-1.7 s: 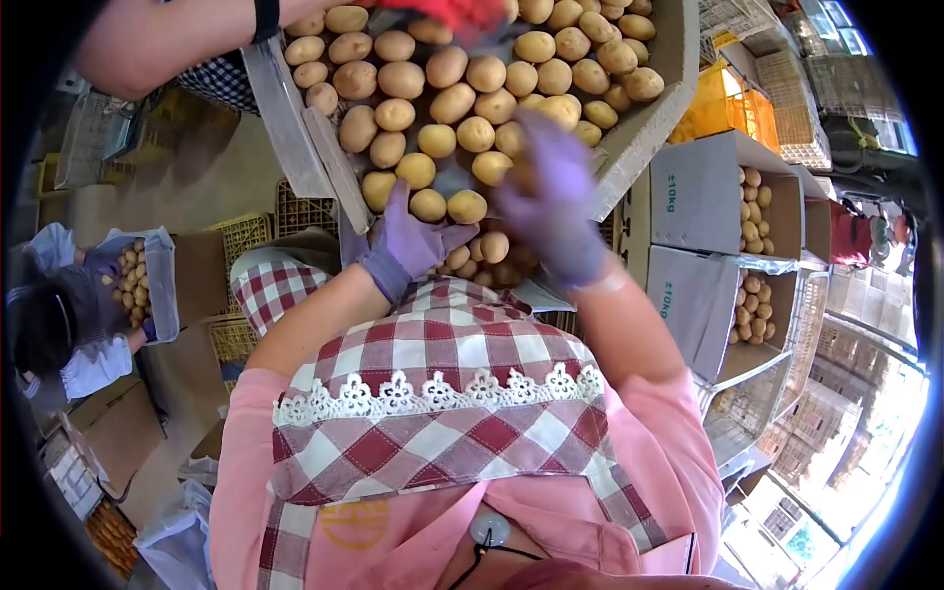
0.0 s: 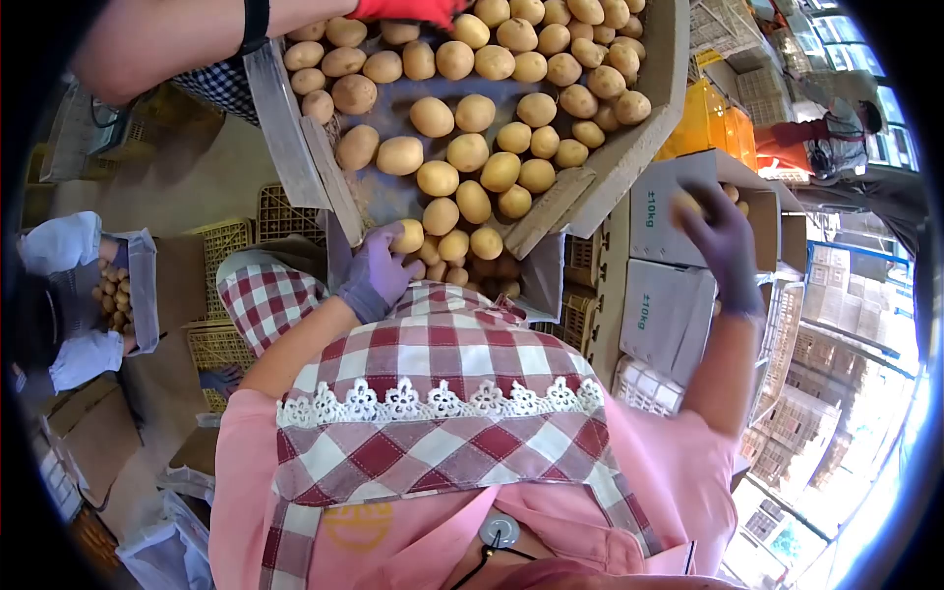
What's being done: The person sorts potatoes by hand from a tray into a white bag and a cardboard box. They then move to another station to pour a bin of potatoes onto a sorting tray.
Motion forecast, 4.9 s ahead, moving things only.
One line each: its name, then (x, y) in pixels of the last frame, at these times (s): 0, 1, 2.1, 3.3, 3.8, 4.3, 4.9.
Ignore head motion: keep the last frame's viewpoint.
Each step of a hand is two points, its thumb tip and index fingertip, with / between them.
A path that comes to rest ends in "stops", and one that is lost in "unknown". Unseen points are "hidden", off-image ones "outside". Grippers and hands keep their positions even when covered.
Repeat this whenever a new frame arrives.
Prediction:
left hand: (403, 242)/(399, 227) (379, 202)/(425, 211) (383, 212)/(414, 215) (424, 255)/(385, 213) (359, 208)/(409, 215) (362, 220)/(403, 214) (393, 226)/(416, 219)
right hand: (680, 216)/(683, 196) (715, 343)/(724, 325) (527, 113)/(550, 88) (430, 104)/(450, 51) (460, 194)/(469, 147) (477, 172)/(481, 138) (391, 183)/(387, 163)

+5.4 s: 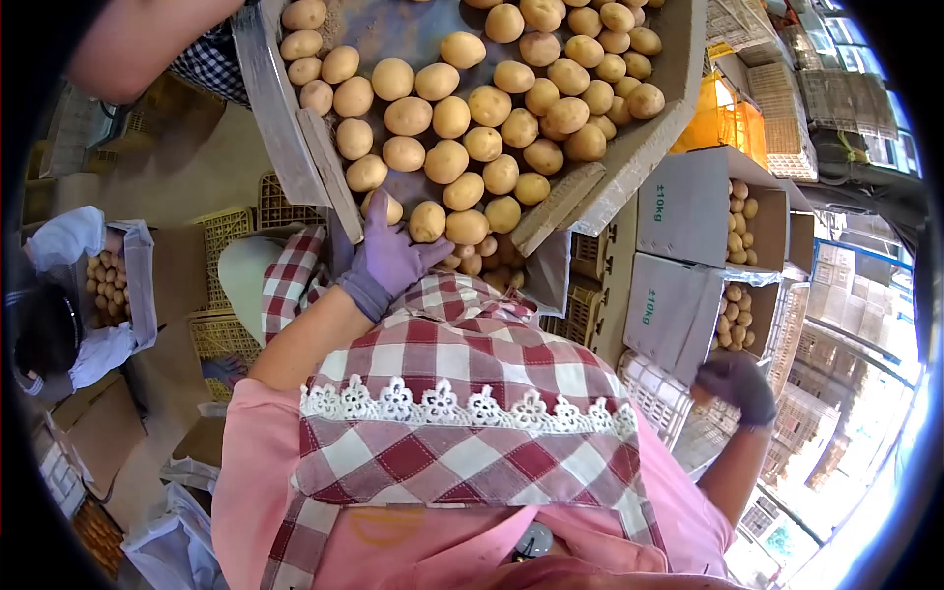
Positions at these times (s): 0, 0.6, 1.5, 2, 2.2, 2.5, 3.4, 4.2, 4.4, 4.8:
left hand: (378, 186)/(423, 208) (371, 204)/(410, 209) (378, 199)/(404, 206) (375, 204)/(407, 214) (376, 199)/(412, 206) (372, 202)/(398, 211) (386, 179)/(426, 197) (412, 229)/(432, 226) (375, 204)/(417, 209) (382, 204)/(426, 226)
right hand: (709, 364)/(705, 355) (506, 151)/(506, 124) (752, 269)/(765, 250) (426, 219)/(425, 208) (440, 245)/(445, 201) (750, 263)/(790, 256) (742, 349)/(752, 333) (434, 214)/(424, 162) (494, 215)/(493, 186) (552, 174)/(559, 157)

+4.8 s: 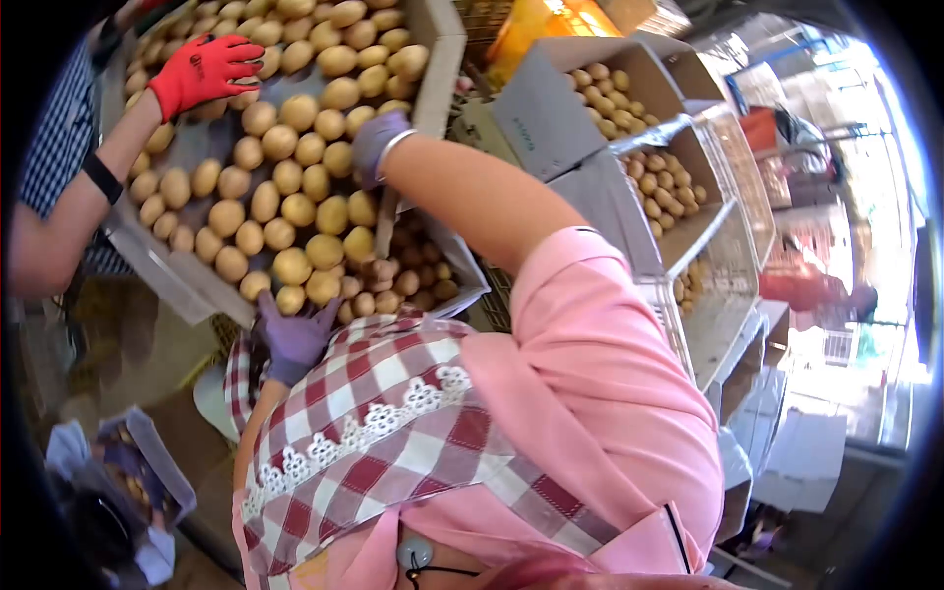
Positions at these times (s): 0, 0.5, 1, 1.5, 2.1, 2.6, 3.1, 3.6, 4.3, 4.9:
left hand: (266, 290)/(315, 286) (263, 290)/(303, 281) (254, 282)/(289, 279) (290, 266)/(285, 249) (248, 282)/(289, 277) (308, 301)/(299, 284) (251, 281)/(287, 262) (255, 283)/(279, 265) (278, 299)/(292, 290) (251, 283)/(305, 274)
right hand: (371, 179)/(373, 162) (504, 101)/(510, 102) (353, 131)/(354, 126) (634, 189)/(649, 192) (245, 220)/(240, 157) (307, 300)/(277, 260) (484, 109)/(521, 69) (610, 176)/(647, 153) (288, 280)/(260, 244) (288, 241)/(277, 186)

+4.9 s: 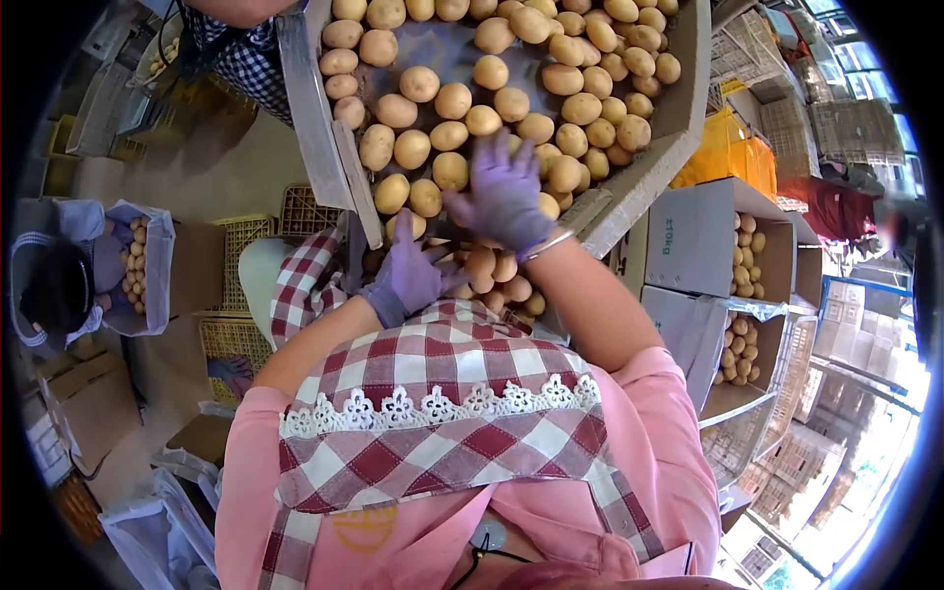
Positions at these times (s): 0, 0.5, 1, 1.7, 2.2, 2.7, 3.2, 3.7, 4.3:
left hand: (400, 207)/(443, 231) (388, 212)/(425, 232) (413, 219)/(422, 225) (399, 225)/(419, 228) (412, 221)/(422, 218) (455, 258)/(422, 197) (454, 255)/(426, 194) (458, 248)/(426, 188) (432, 259)/(430, 189)
right hand: (461, 198)/(484, 144) (461, 228)/(461, 176) (487, 211)/(499, 146) (452, 236)/(452, 182) (465, 227)/(480, 172) (548, 183)/(557, 156) (535, 133)/(535, 97) (709, 329)/(735, 319) (403, 266)/(407, 263)

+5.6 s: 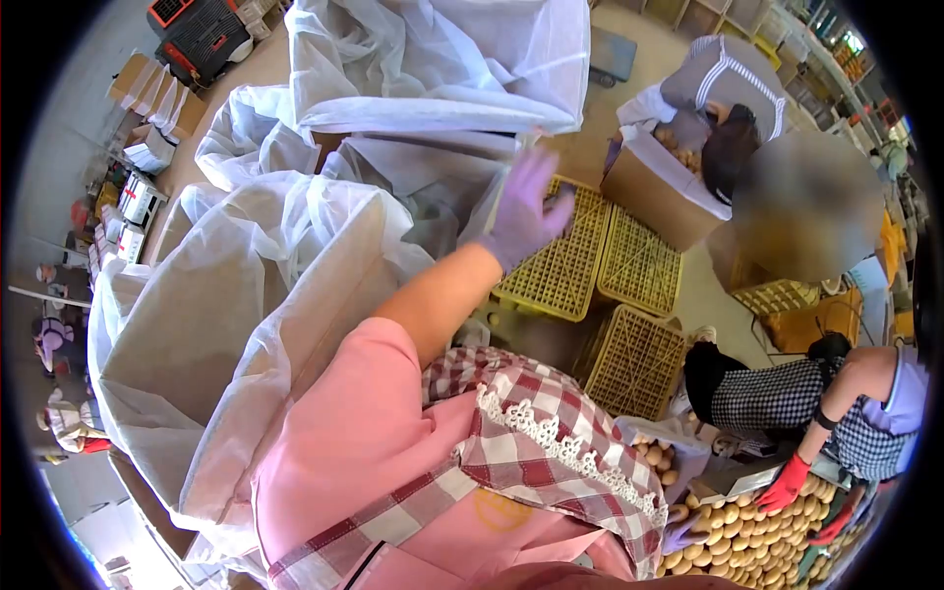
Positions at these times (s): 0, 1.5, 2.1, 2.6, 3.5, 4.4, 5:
cardboard box with white liner bag: (438, 74) (507, 73) (511, 72) (707, 169) (617, 447) (617, 504) (649, 528)
left hand: (576, 202)/(570, 162) (499, 57)/(504, 36) (503, 53)/(511, 33) (674, 212)/(677, 177) (561, 507)/(560, 502) (635, 433)/(641, 428) (680, 487)/(679, 472)
right hand: (689, 508)/(709, 512) (688, 503)/(708, 504) (689, 502)/(708, 503) (689, 504)/(708, 504) (686, 497)/(707, 499) (680, 492)/(703, 495) (722, 529)/(727, 530)

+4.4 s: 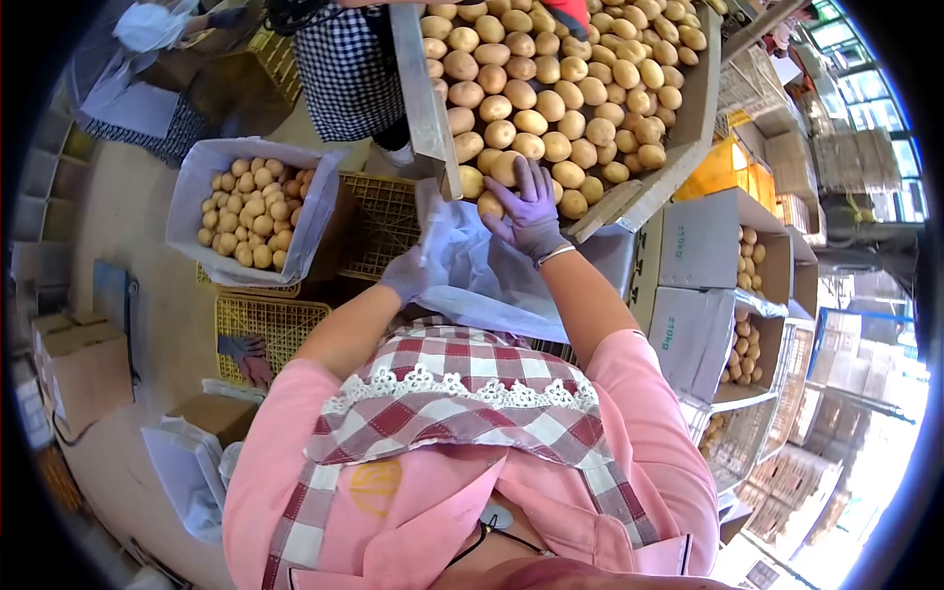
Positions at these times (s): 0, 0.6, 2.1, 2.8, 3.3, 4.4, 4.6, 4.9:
left hand: (427, 269)/(423, 256) (478, 219)/(464, 209) (478, 183)/(490, 196) (474, 188)/(479, 204) (484, 198)/(494, 205) (481, 178)/(496, 208) (469, 185)/(482, 209) (487, 194)/(498, 209)
right hand: (486, 216)/(488, 181) (535, 152)/(539, 142) (711, 204)/(726, 190) (511, 128)/(513, 114) (626, 145)/(625, 148) (737, 327)/(750, 318) (551, 190)/(562, 171) (548, 180)/(564, 149)

